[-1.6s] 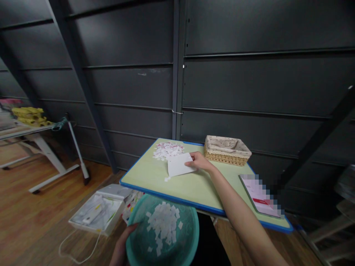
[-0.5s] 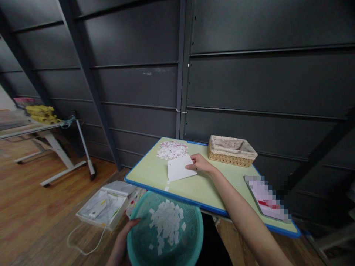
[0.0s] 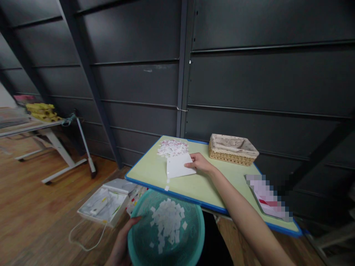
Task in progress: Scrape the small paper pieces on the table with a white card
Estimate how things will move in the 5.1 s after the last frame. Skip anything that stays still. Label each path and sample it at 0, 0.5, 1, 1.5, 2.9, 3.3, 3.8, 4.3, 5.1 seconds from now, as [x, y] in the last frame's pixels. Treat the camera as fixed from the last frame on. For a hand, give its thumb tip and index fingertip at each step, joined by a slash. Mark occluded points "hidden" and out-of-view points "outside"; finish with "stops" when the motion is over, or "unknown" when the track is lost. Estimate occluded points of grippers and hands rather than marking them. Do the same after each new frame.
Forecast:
white card: [180, 166] [180, 168] [177, 174] [188, 150] [186, 161] [177, 173] [187, 150] [183, 153] [187, 152]
small paper scraps: [168, 185] [168, 187] [166, 192] hidden hidden hidden hidden hidden hidden
small paper scraps: hidden hidden hidden hidden [177, 174] [169, 191] hidden hidden hidden
left hand: [144, 219]/[145, 221] [145, 219]/[148, 220] [145, 219]/[147, 221] [145, 220]/[149, 217] [145, 220]/[147, 220] [146, 220]/[148, 219] [145, 220]/[149, 218] [146, 219]/[146, 214] [147, 220]/[148, 216]
right hand: [185, 167]/[186, 165] [186, 169]/[186, 166] [184, 175]/[181, 171] [194, 150]/[195, 149] [192, 159]/[192, 157] [183, 171]/[185, 168] [192, 150]/[192, 153] [190, 152]/[189, 155] [192, 153]/[193, 155]

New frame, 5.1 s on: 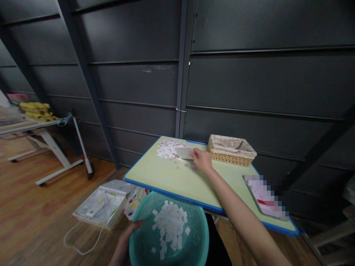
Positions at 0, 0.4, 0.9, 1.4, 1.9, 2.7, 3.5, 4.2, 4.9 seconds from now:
white card: [186, 153] [188, 152] [187, 155] [189, 159] [181, 174] [176, 153] [171, 153] [176, 154] [178, 162]
small paper scraps: hidden hidden [182, 163] [183, 173] [175, 194] hidden hidden hidden hidden
small paper scraps: hidden hidden hidden hidden hidden hidden hidden [169, 164] [169, 180]
right hand: [191, 153]/[192, 156] [195, 153]/[195, 154] [194, 154]/[195, 156] [195, 156]/[197, 158] [187, 170]/[192, 168] [181, 153]/[181, 156] [176, 152]/[179, 158] [182, 153]/[181, 155] [183, 158]/[187, 160]

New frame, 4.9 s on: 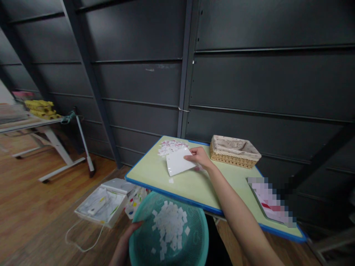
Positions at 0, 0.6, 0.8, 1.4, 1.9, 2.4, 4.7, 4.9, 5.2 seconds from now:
white card: [180, 162] [176, 172] [175, 170] [175, 152] [176, 155] [172, 152] [179, 159] [179, 157] [178, 162]
small paper scraps: [171, 180] [168, 192] hidden hidden hidden hidden hidden hidden hidden
small paper scraps: hidden hidden hidden [170, 161] [169, 164] [170, 164] [170, 175] [170, 176] [170, 178]
right hand: [185, 159]/[189, 160] [182, 169]/[187, 167] [181, 166]/[182, 165] [181, 152]/[181, 157] [182, 153]/[183, 157] [178, 152]/[178, 155] [184, 156]/[188, 159] [184, 155]/[189, 158] [183, 160]/[191, 161]

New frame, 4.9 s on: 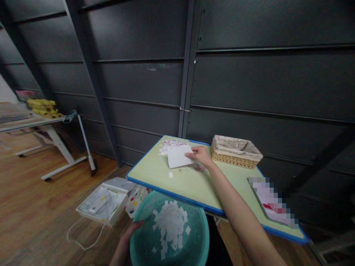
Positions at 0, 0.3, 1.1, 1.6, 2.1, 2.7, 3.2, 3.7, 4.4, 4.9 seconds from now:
white card: [180, 157] [179, 162] [180, 157] [179, 163] [187, 145] [180, 152] [178, 152] [178, 153] [173, 156] [177, 155]
left hand: [146, 222]/[148, 216] [146, 223]/[148, 220] [145, 223]/[148, 219] [146, 222]/[148, 219] [145, 222]/[148, 220] [148, 223]/[153, 223] [149, 223]/[154, 222] [148, 223]/[154, 224] [149, 224]/[154, 225] [148, 223]/[153, 223]
right hand: [186, 155]/[190, 158] [184, 160]/[192, 161] [184, 155]/[189, 157] [184, 161]/[190, 162] [193, 146]/[193, 146] [184, 152]/[184, 156] [183, 153]/[184, 157] [183, 153]/[183, 156] [179, 155]/[182, 161] [181, 154]/[189, 159]

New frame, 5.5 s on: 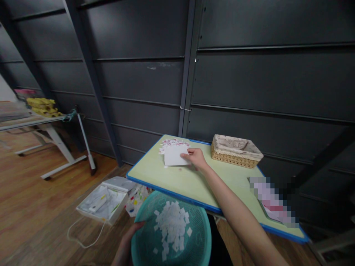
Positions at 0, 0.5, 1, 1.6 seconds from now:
white card: [176, 155] [177, 163] [176, 168] [179, 150]
small paper scraps: [166, 166] [165, 177] hidden hidden
right hand: [182, 155]/[188, 159] [182, 161]/[189, 162] [182, 163]/[185, 163] [184, 151]/[186, 156]

